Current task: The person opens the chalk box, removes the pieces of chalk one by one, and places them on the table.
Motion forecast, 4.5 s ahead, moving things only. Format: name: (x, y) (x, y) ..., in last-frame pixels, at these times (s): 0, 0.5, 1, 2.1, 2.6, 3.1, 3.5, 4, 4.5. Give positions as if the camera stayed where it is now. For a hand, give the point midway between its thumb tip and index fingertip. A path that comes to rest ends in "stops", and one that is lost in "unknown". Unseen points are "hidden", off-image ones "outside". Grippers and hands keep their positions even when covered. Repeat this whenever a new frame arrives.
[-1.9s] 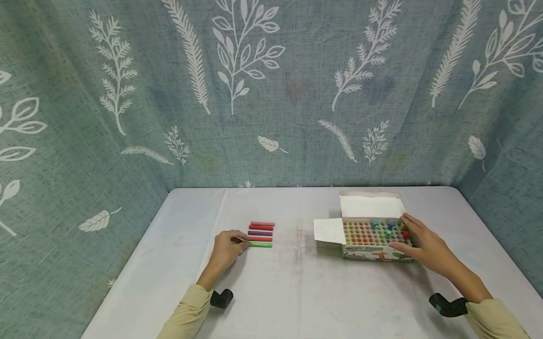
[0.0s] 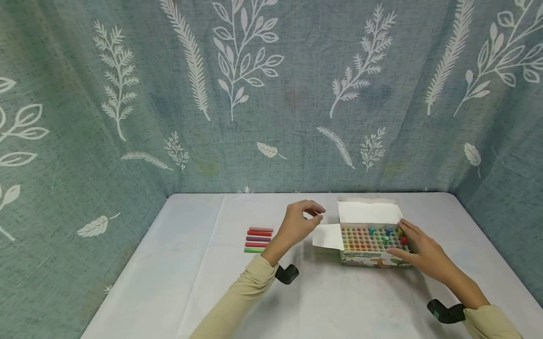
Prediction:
teal chalk stick: (372, 230) (372, 230) (372, 230) (373, 231) (374, 231) (374, 228) (374, 226) (371, 223) (364, 219)
left hand: (314, 214) (334, 217) (355, 224) (366, 228) (366, 228) (365, 224) (366, 222) (363, 215) (348, 211)

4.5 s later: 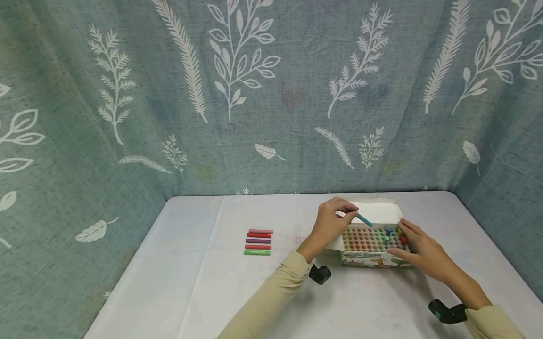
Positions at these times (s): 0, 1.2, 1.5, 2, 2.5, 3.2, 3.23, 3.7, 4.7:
teal chalk stick: (363, 219) (327, 217) (318, 216) (307, 217) (299, 222) (294, 228) stops
left hand: (347, 212) (306, 211) (298, 211) (286, 213) (280, 218) (277, 223) (277, 223) (276, 228) (284, 222)

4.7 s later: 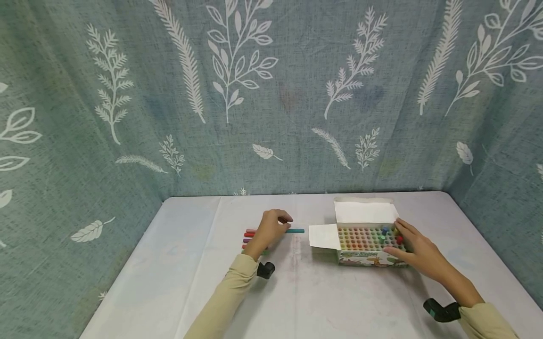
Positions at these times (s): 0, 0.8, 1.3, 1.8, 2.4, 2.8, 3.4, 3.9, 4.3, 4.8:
mint green chalk stick: (382, 238) (382, 238) (382, 238) (382, 238) (382, 238) (382, 238) (382, 236) (380, 234) (374, 231) (364, 223)
left hand: (281, 222) (319, 216) (344, 221) (368, 228) (374, 238) (374, 237) (378, 232) (374, 227) (363, 222) (344, 217)

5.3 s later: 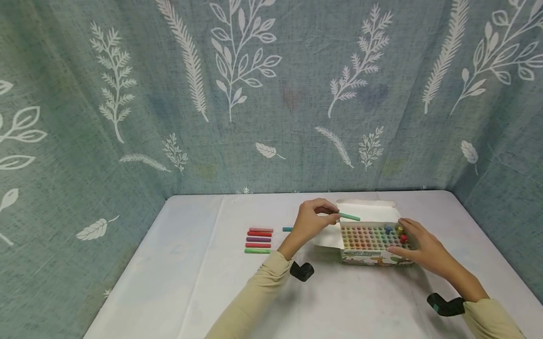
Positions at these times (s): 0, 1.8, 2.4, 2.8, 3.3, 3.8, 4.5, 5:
mint green chalk stick: (349, 217) (304, 220) (299, 224) (299, 227) (297, 233) stops
left hand: (329, 213) (282, 218) (278, 223) (279, 225) (278, 228) (278, 230) stops

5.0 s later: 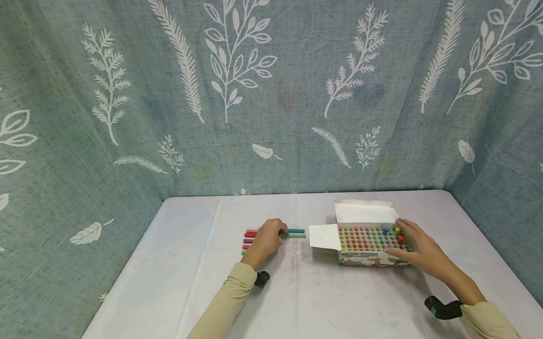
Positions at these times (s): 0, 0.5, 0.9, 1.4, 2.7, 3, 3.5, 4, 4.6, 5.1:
dark blue chalk stick: (385, 230) (385, 230) (385, 230) (385, 230) (387, 230) (388, 226) (383, 225) (372, 222) (349, 227) (329, 227)
left hand: (273, 235) (293, 224) (323, 219) (357, 222) (380, 227) (382, 223) (375, 219) (359, 216) (331, 220) (309, 224)

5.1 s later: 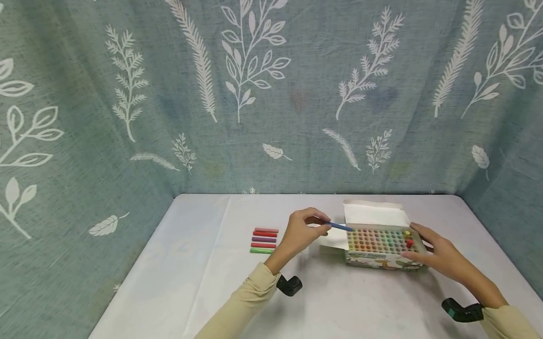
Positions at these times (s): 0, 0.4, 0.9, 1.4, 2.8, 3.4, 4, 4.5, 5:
dark blue chalk stick: (340, 227) (321, 226) (308, 233) (301, 237) stops
left hand: (320, 224) (301, 224) (288, 231) (281, 234) (297, 221) (339, 221) (372, 226) (401, 236) (406, 241)

